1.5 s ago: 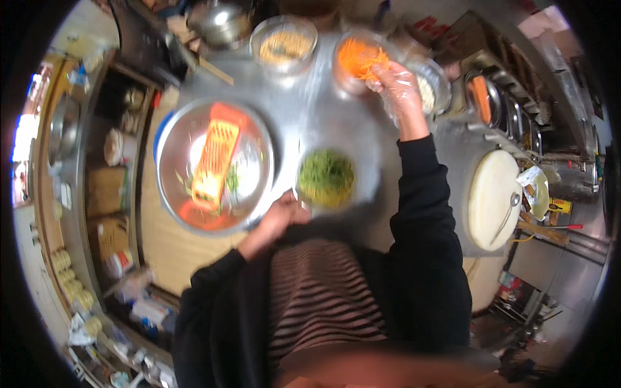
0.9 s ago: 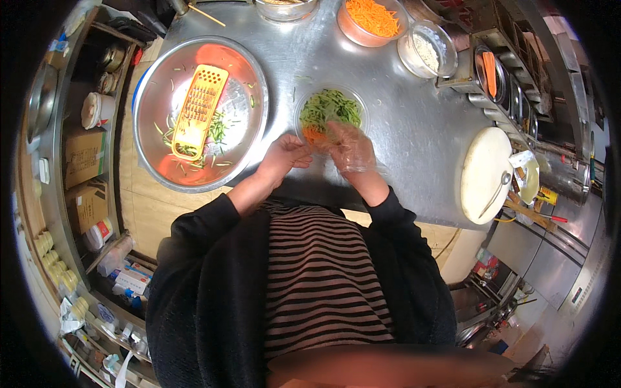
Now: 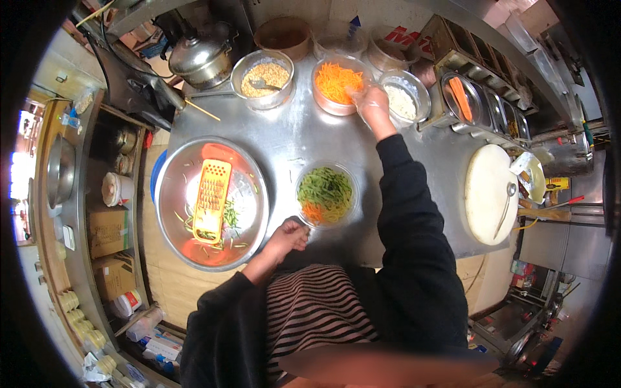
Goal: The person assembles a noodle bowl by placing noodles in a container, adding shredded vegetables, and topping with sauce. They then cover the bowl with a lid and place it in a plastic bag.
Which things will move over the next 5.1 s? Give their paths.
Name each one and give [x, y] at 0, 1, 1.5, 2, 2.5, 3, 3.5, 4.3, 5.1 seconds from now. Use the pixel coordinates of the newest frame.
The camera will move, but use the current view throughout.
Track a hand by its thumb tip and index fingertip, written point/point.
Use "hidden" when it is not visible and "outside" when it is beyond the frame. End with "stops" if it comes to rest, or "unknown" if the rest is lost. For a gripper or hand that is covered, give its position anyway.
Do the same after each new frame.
pinch of shredded carrot: hidden [336, 169] [313, 212] [312, 211] hidden hidden hidden hidden hidden
handful of pale shredded topping: hidden hidden hidden hidden hidden hidden [394, 94] [365, 171] [336, 205]
left hand: [306, 227]/[303, 232] [305, 226]/[305, 228] [309, 225]/[300, 228] [311, 224]/[306, 224] [302, 230]/[299, 233] [304, 228]/[299, 232] [305, 227]/[299, 233] [304, 217]/[303, 216] [322, 209]/[321, 197]
right hand: [351, 88]/[360, 86] [341, 178]/[338, 170] [332, 214]/[325, 206] [361, 188]/[361, 181] [399, 103]/[404, 97] [386, 94]/[386, 96] [397, 93]/[397, 88] [373, 173]/[374, 160] [350, 199]/[351, 192]

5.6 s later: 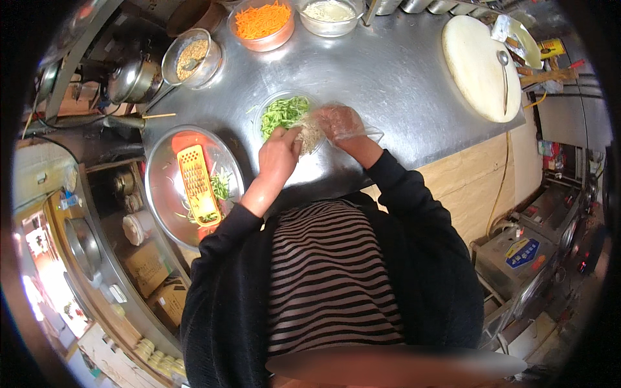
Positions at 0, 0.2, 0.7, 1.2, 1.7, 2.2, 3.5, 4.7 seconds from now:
handful of pale shredded topping: hidden hidden hidden hidden hidden [327, 6] [305, 132] hidden
left hand: [298, 144]/[298, 130] [300, 147]/[304, 135] [298, 159]/[298, 154] [288, 157]/[286, 154] [275, 163]/[272, 161] [283, 162]/[279, 159] [291, 172]/[296, 156] [285, 180]/[279, 180]
right hand: [319, 119]/[315, 113] [320, 122]/[314, 116] [328, 137]/[320, 137] [348, 39]/[347, 34] [308, 13]/[310, 15] outside [321, 117]/[309, 114] [205, 53]/[209, 53]

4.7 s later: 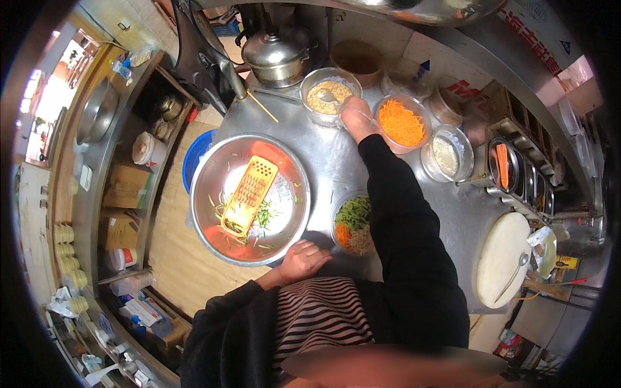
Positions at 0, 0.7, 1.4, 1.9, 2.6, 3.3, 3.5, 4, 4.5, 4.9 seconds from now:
clear plastic bowl of noodles and vegetables: [355, 225] [355, 225] [355, 225] [355, 225] [360, 223] [345, 238] [322, 256] [262, 290] [180, 357] outside
small metal spoon: [332, 98] [341, 90] [335, 98] [360, 117] [384, 230] [341, 103] hidden hidden hidden hidden
spoonful of peanuts: hidden hidden hidden [344, 106] [365, 221] hidden hidden hidden hidden hidden
left hand: [328, 258]/[325, 255] [330, 259]/[328, 256] [330, 259]/[328, 255] [332, 258]/[330, 255] [331, 239]/[328, 243] [322, 242]/[322, 245] [304, 263]/[302, 269] [265, 300]/[269, 302] [199, 360]/[200, 361] [190, 387]/[190, 386]
right hand: [346, 105]/[347, 106] [355, 100]/[357, 101] [348, 102]/[349, 105] [387, 129]/[386, 135] [401, 264]/[399, 257] [368, 113]/[361, 115] [367, 118]/[363, 125] [302, 176]/[293, 160] [196, 220]/[194, 210] [170, 249]/[169, 241]

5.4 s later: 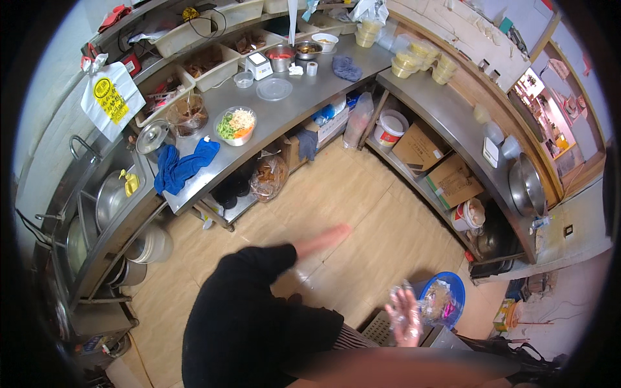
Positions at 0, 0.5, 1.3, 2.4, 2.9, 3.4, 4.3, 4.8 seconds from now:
clear plastic bowl of noodles and vegetables: [236, 125] [236, 125] [236, 125] [236, 125] [232, 135] [238, 129] [243, 122] [247, 115]
left hand: [342, 233]/[344, 226] [385, 263]/[380, 265] [380, 314]/[372, 309] [220, 148]/[219, 152] [199, 145]/[207, 147] [212, 144]/[214, 143] [219, 132]/[222, 131] [247, 151]/[254, 151]
right hand: [416, 306]/[407, 293] [411, 322]/[406, 309] [466, 357]/[465, 359] [402, 180]/[404, 180] [324, 112]/[324, 110] [289, 104]/[288, 102] [292, 97]/[291, 96] [280, 114]/[276, 117]

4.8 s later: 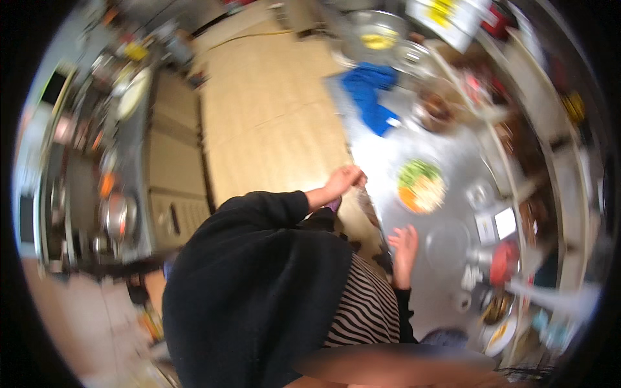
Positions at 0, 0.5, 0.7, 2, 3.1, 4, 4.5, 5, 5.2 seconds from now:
clear plastic bowl of noodles and vegetables: [421, 186] [423, 176] [381, 142] [137, 124] [130, 129] stops
stainless steel fridge door: [175, 105] [175, 105] [175, 105] [175, 105] [179, 101] [190, 80] [188, 83] [187, 83] [192, 80]
clear plastic bag of pale shredded food: hidden hidden hidden hidden hidden [185, 140] [183, 136] [195, 122] [202, 118]
left hand: [358, 168]/[362, 180] [250, 221]/[249, 223] [229, 229]/[230, 239] [187, 165]/[193, 168] [193, 136]/[196, 137] [178, 141]/[177, 144] [177, 135]/[177, 139] [180, 126]/[184, 128] [185, 125]/[189, 122]
right hand: [404, 231]/[408, 225] [419, 200]/[415, 194] [386, 167]/[384, 165] [144, 121]/[144, 125] [173, 103]/[175, 106] [184, 87]/[184, 92] [183, 87]/[182, 91] [183, 84]/[185, 89] [191, 81]/[193, 85]

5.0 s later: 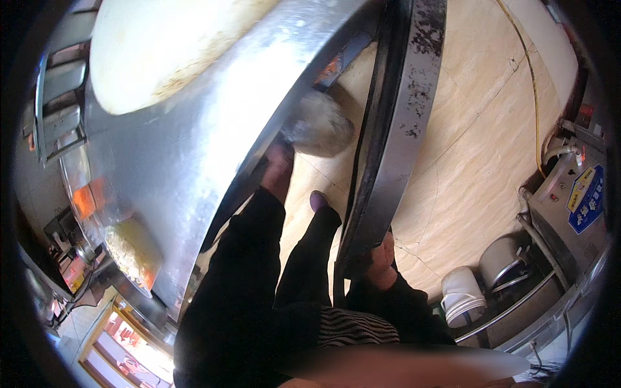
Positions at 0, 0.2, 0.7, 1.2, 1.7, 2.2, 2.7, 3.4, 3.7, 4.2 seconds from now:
stainless steel fridge door: [396, 131] [414, 127] [364, 115] [311, 113] [336, 93] stops
clear plastic bag of pale shredded food: [316, 124] [331, 153] [289, 237] [272, 276] [273, 272] [192, 361] hidden [86, 179] stops
left hand: [278, 123]/[285, 127] [288, 154]/[302, 154] [259, 252]/[268, 260] [243, 293]/[251, 302] [246, 307]/[255, 317] [68, 317]/[75, 337] unknown
right hand: [371, 237]/[359, 226] [390, 244]/[383, 238] [322, 224]/[319, 222] [255, 171]/[248, 180] [315, 181]/[318, 181] [415, 197]/[418, 198] [428, 198]/[431, 202] [406, 192]/[411, 191] [386, 184]/[394, 180] [431, 219]/[436, 223]

